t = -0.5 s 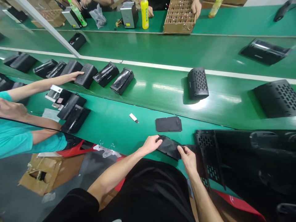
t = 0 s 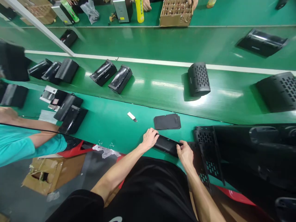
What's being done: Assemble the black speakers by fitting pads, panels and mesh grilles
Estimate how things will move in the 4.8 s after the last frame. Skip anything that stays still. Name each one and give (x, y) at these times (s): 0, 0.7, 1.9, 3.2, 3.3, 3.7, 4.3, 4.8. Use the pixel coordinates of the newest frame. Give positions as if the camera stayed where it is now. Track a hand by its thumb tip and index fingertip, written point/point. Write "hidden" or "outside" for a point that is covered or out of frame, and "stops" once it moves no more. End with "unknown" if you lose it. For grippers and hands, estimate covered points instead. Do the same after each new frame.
black perforated grille panel: (166, 147) (168, 146) (167, 144) (168, 142) (168, 142) (168, 141) (165, 140) (165, 138)
thin black mesh pad: (166, 145) (168, 145) (167, 144) (168, 142) (168, 142) (168, 141) (165, 140) (166, 138)
left hand: (158, 136)/(159, 133) (157, 135)/(154, 134) (155, 133)/(154, 132) (153, 135)/(155, 129) (154, 135)/(155, 129) (152, 133)/(155, 127) stops
right hand: (178, 145)/(179, 142) (181, 141)/(182, 139) (182, 141)/(183, 137) (184, 140)/(186, 138) (184, 140)/(186, 138) (186, 138)/(185, 136) (182, 139)/(183, 134) (181, 136)/(184, 135)

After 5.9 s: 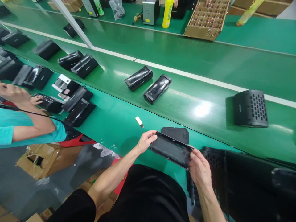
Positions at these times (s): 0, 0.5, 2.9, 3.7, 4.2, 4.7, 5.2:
black perforated grille panel: (171, 150) (171, 150) (155, 129) (171, 146) (175, 150) hidden hidden
thin black mesh pad: (171, 150) (171, 150) (155, 129) hidden hidden hidden hidden
black speaker body: (157, 89) (157, 89) (176, 107) (162, 164) (171, 172) (174, 173) (177, 181)
left hand: (159, 136)/(160, 135) (158, 136)/(160, 135) (146, 130)/(160, 117) (170, 145)/(183, 131) (173, 149)/(188, 133) (176, 148)/(190, 134) (166, 139)/(182, 126)
right hand: (190, 152)/(190, 149) (189, 152)/(190, 149) (181, 106)/(191, 96) (179, 145)/(195, 118) (186, 148)/(203, 121) (192, 154)/(202, 124) (192, 165)/(218, 146)

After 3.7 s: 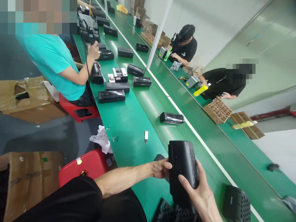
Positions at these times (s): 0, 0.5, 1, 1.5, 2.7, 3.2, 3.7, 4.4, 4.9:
black perforated grille panel: (170, 170) (171, 178) hidden hidden hidden hidden hidden (185, 180) (200, 166)
black speaker body: (183, 170) (185, 179) (189, 180) (198, 181) (196, 198) (199, 206) (192, 200) (179, 181) (198, 167)
left hand: (172, 167)/(184, 164) (173, 172)/(187, 169) (177, 173)/(187, 171) (177, 160)/(185, 160) (170, 161)/(174, 177) (161, 181)/(166, 158) (154, 176)/(159, 158) (157, 160)/(154, 154) (175, 155)/(172, 145)
right hand: (181, 171)/(197, 161) (184, 177)/(200, 167) (188, 184)/(198, 169) (183, 193)/(205, 192) (189, 210)/(198, 192) (181, 216)/(197, 203) (171, 215)/(181, 199) (166, 198)/(169, 190) (191, 181)/(186, 178)

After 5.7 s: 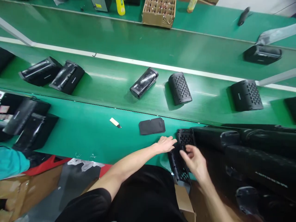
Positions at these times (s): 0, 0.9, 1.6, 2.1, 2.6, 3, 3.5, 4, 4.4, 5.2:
black perforated grille panel: (178, 163) (139, 151) (139, 151) (139, 151) (139, 151) (139, 151) (139, 151) (140, 150) (141, 148) (145, 152)
thin black mesh pad: hidden (154, 125) (155, 125) (157, 124) (199, 116) (157, 134) (146, 147) (143, 147) (145, 144) (149, 148)
left hand: (174, 147)/(175, 144) (133, 131)/(135, 130) (152, 123)/(147, 120) (152, 123)/(149, 124) (148, 125)/(146, 126) (150, 135)/(151, 127) (138, 144)/(139, 144) (133, 144)/(130, 139) (134, 139)/(132, 139) (137, 140)/(136, 138)
right hand: (182, 149)/(185, 145) (149, 129)/(151, 130) (156, 125)/(158, 127) (158, 122)/(159, 120) (204, 113)/(200, 106) (166, 133)/(164, 130) (153, 139)/(157, 144) (153, 141)/(154, 137) (153, 138)/(155, 137) (161, 145)/(161, 139)

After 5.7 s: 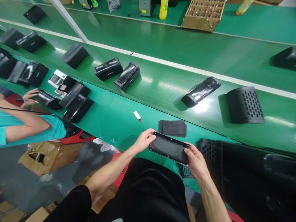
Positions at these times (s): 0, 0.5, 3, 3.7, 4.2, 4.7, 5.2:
black speaker body: (201, 92) (201, 92) (199, 86) (173, 128) (177, 131) (181, 126) (184, 144)
black perforated grille panel: (169, 148) (169, 147) (152, 113) (161, 133) hidden hidden hidden
thin black mesh pad: (169, 148) (169, 148) (155, 117) hidden hidden hidden hidden
left hand: (158, 136)/(156, 135) (157, 137)/(156, 134) (143, 117)/(161, 108) (164, 129)/(179, 118) (170, 135)/(182, 121) (173, 126)/(177, 117) (161, 142)/(165, 111)
right hand: (183, 147)/(183, 143) (183, 147)/(183, 144) (193, 84)/(205, 82) (176, 134)/(187, 112) (178, 140)/(191, 115) (179, 146)/(215, 130) (193, 161)/(206, 143)

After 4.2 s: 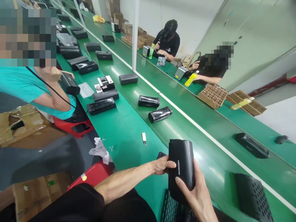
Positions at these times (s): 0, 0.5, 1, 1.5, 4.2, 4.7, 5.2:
black speaker body: (181, 166) (185, 164) (183, 182) (161, 167) (214, 150) stops
black perforated grille panel: (171, 208) (171, 208) (171, 208) (171, 208) (169, 213) (151, 189) (151, 185)
left hand: (176, 167)/(185, 161) (181, 160)/(183, 155) (168, 169)/(176, 145) (161, 151)/(171, 160) (176, 159)/(179, 157) (156, 156)/(155, 157) (163, 158)/(159, 155)
right hand: (178, 177)/(194, 159) (179, 182)/(211, 183) (186, 205)/(200, 193) (169, 201)/(184, 178) (177, 196)/(177, 194) (152, 173)/(152, 173) (167, 164)/(165, 167)

